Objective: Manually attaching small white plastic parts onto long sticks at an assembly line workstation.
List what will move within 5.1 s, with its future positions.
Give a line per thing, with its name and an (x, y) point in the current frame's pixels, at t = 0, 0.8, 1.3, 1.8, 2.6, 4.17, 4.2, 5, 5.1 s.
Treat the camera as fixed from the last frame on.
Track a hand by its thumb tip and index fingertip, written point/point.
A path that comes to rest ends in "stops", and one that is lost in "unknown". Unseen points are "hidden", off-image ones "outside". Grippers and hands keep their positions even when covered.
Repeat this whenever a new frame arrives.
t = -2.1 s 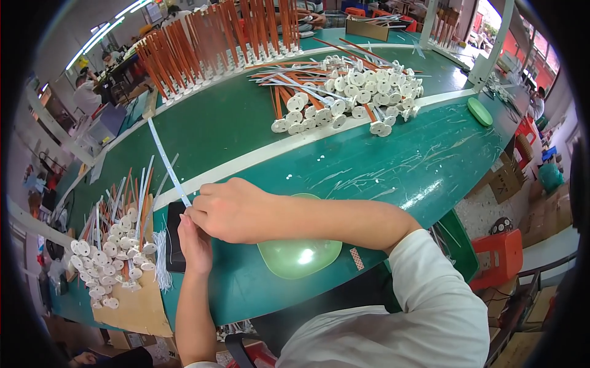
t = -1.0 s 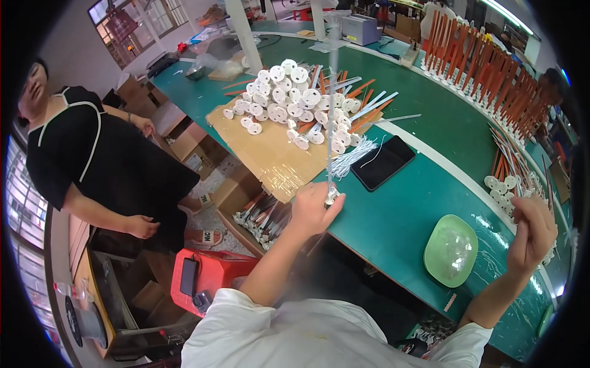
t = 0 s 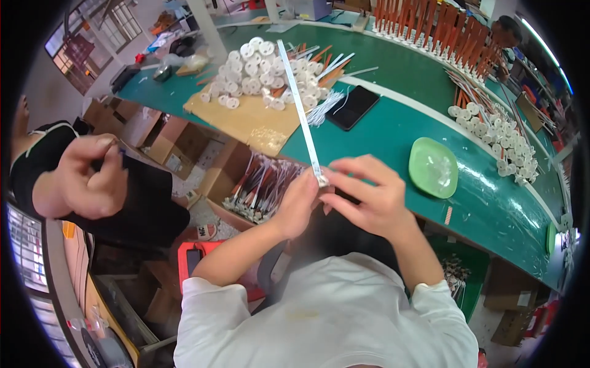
LED strip stick with round white base: (303, 120) (219, 179) (308, 129) (427, 214) (442, 178) (465, 99) (466, 99) (462, 93) (459, 90)
left hand: (304, 171)/(329, 174) (242, 230)/(265, 224) (312, 254)/(335, 233) (379, 290)/(395, 278) (402, 221)/(411, 229) (419, 104)/(415, 97) (419, 105)/(415, 98) (422, 102)/(423, 92) (423, 102)/(426, 92)
right hand: (330, 194)/(331, 173) (257, 235)/(245, 231) (326, 243)/(320, 250) (389, 289)/(389, 294) (420, 201)/(412, 203) (426, 97)/(427, 97) (426, 98)/(427, 98) (435, 95)/(434, 97) (436, 95)/(434, 97)

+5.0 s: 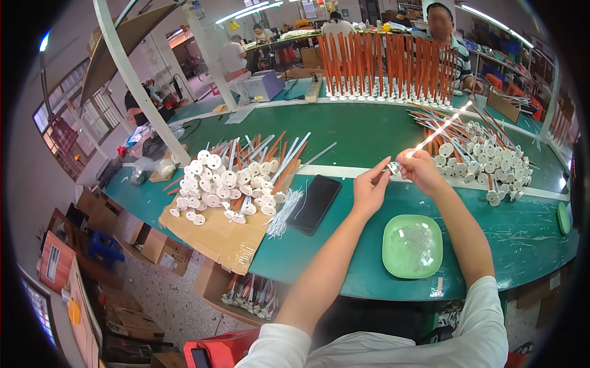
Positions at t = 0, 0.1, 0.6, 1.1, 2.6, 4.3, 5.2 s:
LED strip stick with round white base: (428, 140) (423, 139) (403, 148) (425, 129) (391, 74) (384, 82) (395, 66)
left hand: (387, 170)/(386, 156) (388, 170)/(388, 156) (381, 163)/(384, 153) (375, 157)/(379, 150) (326, 134)/(338, 137) (352, 148)/(358, 152) (359, 148)/(363, 153)
right hand: (399, 156)/(398, 158) (400, 155)/(398, 158) (393, 153)/(392, 154) (389, 153)/(388, 152) (364, 97)/(367, 103) (380, 96)/(380, 101) (387, 96)/(388, 104)

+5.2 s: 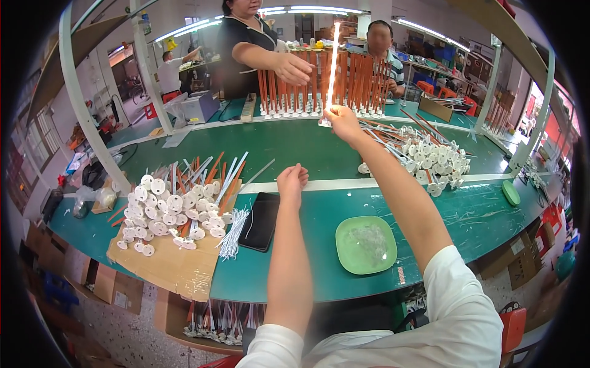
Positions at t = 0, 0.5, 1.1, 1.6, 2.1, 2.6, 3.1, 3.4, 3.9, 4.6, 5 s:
LED strip stick with round white base: (331, 81) (307, 80) hidden hidden hidden hidden hidden hidden hidden hidden hidden
left hand: (297, 163)/(301, 167) (297, 161)/(302, 165) (316, 168)/(315, 174) (328, 186)/(325, 180) (328, 188)/(325, 181) (330, 188)/(326, 181) (325, 179)/(321, 178) (322, 180)/(317, 181) (324, 182)/(320, 181) stops
right hand: (323, 110)/(323, 118) (311, 99)/(308, 107) (399, 188)/(396, 192) (392, 205)/(389, 206) stops

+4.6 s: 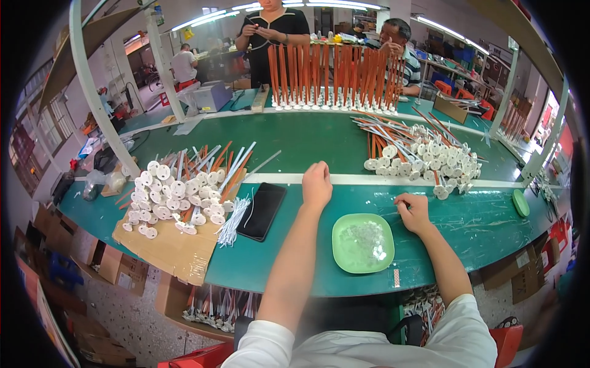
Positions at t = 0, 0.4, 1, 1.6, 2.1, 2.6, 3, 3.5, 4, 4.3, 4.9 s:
LED strip stick with round white base: hidden hidden hidden hidden hidden hidden hidden hidden hidden (405, 131) (367, 164)
left hand: (327, 174)/(324, 172) (327, 176)/(328, 175) (331, 176)/(332, 174) (335, 173)/(337, 171) (337, 177)/(338, 176) (338, 178)/(338, 177) (339, 178)/(339, 174) (341, 179)/(340, 178) (340, 178)/(338, 176) (337, 178)/(336, 177) (366, 211)/(374, 195)
right hand: (399, 203)/(396, 203) (398, 201)/(395, 200) (397, 202)/(393, 200) (399, 201)/(395, 199) (399, 201)/(395, 198) (398, 201)/(394, 199) (397, 201)/(394, 199) (392, 209)/(389, 205) (419, 159)/(426, 152) (412, 165)/(415, 160) (373, 210)/(373, 199)

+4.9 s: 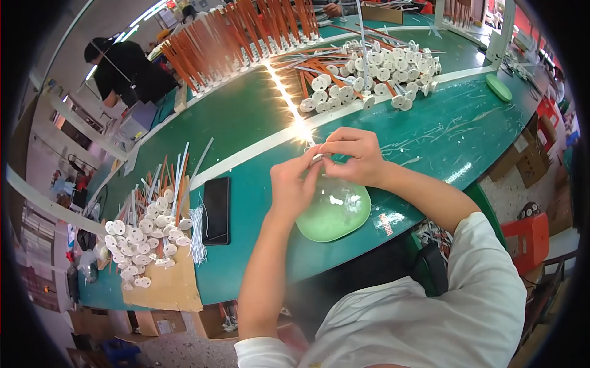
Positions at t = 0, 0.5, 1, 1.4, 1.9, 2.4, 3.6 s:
LED strip stick with round white base: (295, 112) (289, 120) (279, 133) (280, 135) (288, 140) (282, 140) (287, 128)
small clear plastic tab: hidden hidden hidden (323, 182) (325, 169) (319, 163) (333, 154)
left hand: (320, 164)/(320, 143) (317, 157)/(313, 133) (308, 150)/(307, 135) (306, 150)/(305, 136) (322, 165)/(313, 144) (313, 163)/(304, 144) (316, 160)/(314, 134)
right hand: (325, 161)/(319, 149) (324, 152)/(315, 143) (332, 197)/(327, 193) (325, 180)/(323, 182) (327, 163)/(328, 164) (322, 167)/(322, 164) (338, 157)/(339, 151)

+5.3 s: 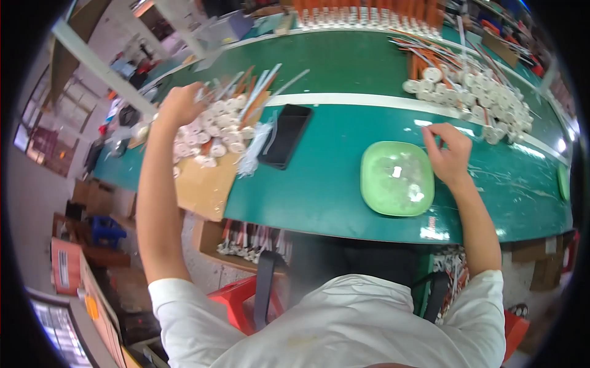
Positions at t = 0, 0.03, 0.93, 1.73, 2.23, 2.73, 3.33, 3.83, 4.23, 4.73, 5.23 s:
LED strip stick with round white base: hidden hidden (415, 68) (380, 100) (373, 89) (367, 94) (374, 98) (376, 97) (376, 98) (382, 111) (382, 107)
small clear plastic tab: hidden hidden hidden hidden hidden hidden hidden (384, 162) (385, 159) (398, 142) (390, 135)
left hand: (198, 99)/(199, 80) (202, 95)/(202, 77) (369, 117)/(367, 107) (392, 153)/(407, 130) (384, 138)/(395, 121) (381, 135)/(391, 120) (385, 133)/(391, 128) (389, 136)/(389, 128) (386, 132)/(388, 129) (394, 146)/(393, 126) (392, 145)/(388, 128)
right hand: (426, 129)/(428, 130) (424, 128)/(427, 129) (419, 79)/(418, 71) (405, 146)/(408, 137) (399, 146)/(400, 138) (390, 184)/(388, 179) (389, 176)/(390, 172) (393, 168)/(388, 163) (394, 163)/(390, 158) (402, 143)/(401, 138) (402, 146)/(399, 133)

